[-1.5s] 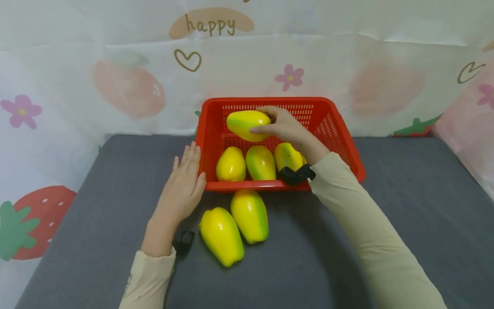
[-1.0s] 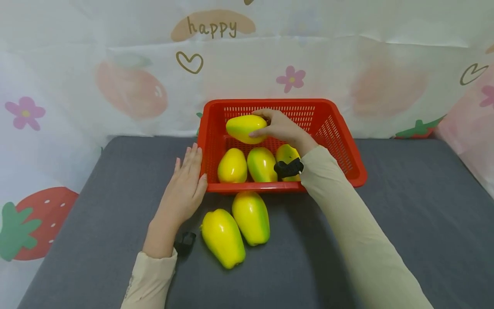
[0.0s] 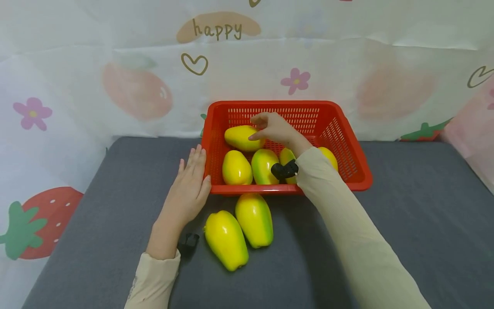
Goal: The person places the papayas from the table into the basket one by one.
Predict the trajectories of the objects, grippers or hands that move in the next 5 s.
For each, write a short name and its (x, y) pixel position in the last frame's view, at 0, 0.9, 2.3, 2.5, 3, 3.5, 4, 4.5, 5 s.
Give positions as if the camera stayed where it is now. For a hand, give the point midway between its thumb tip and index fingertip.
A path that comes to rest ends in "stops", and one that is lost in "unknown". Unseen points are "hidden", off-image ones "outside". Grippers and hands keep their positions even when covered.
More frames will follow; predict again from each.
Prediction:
yellow-green papaya: (255, 220) (255, 220) (255, 220) (257, 218) (260, 215) (263, 213) stops
right hand: (247, 131) (259, 154) (262, 211) (263, 210) (262, 207) stops

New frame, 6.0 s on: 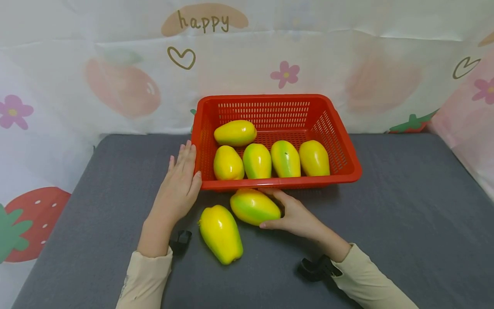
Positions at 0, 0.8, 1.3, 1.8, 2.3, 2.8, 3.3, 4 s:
yellow-green papaya: (255, 207) (257, 210) (270, 206) (278, 197) (281, 188) (284, 173) (284, 158) (282, 143)
right hand: (256, 201) (257, 205) (270, 202) (278, 194) (281, 186) (283, 171) (281, 156) (278, 142)

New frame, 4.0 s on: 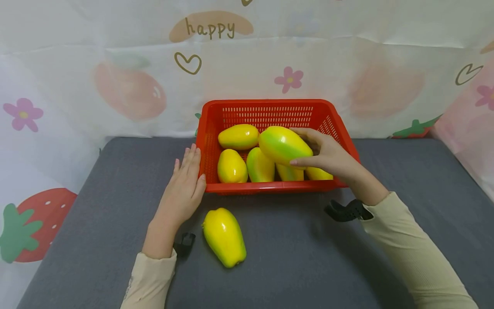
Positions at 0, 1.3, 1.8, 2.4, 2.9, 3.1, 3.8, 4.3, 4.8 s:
yellow-green papaya: (286, 147) (286, 125) (286, 120) (280, 129) (281, 131) (282, 131) (294, 137) stops
right hand: (282, 146) (280, 127) (277, 123) (273, 130) (275, 129) (276, 129) (279, 124) (278, 120) (272, 130)

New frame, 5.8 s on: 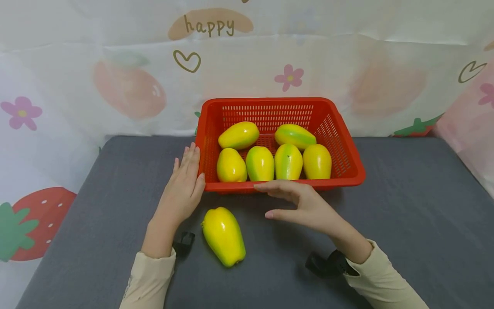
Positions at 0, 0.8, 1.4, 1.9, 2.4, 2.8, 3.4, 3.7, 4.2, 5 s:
yellow-green papaya: (224, 236) (224, 236) (225, 234) (223, 237) (224, 235) (225, 235) (226, 233) (227, 230) (230, 224) (240, 209)
right hand: (257, 198) (237, 224) (234, 221) (230, 226) (230, 225) (230, 224) (232, 223) (234, 219) (237, 214) (247, 202)

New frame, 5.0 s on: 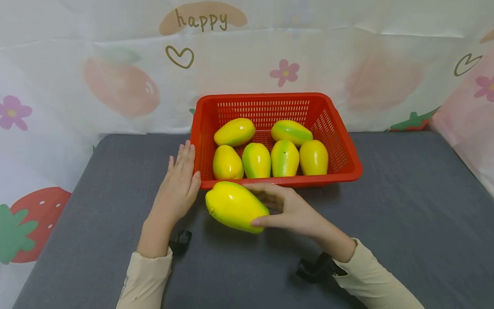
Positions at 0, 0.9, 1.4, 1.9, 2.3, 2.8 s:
yellow-green papaya: (237, 207) (253, 186) (274, 160) (291, 148) (298, 146) (303, 148)
right hand: (243, 200) (260, 181) (280, 160) (295, 147) (301, 145) (302, 147)

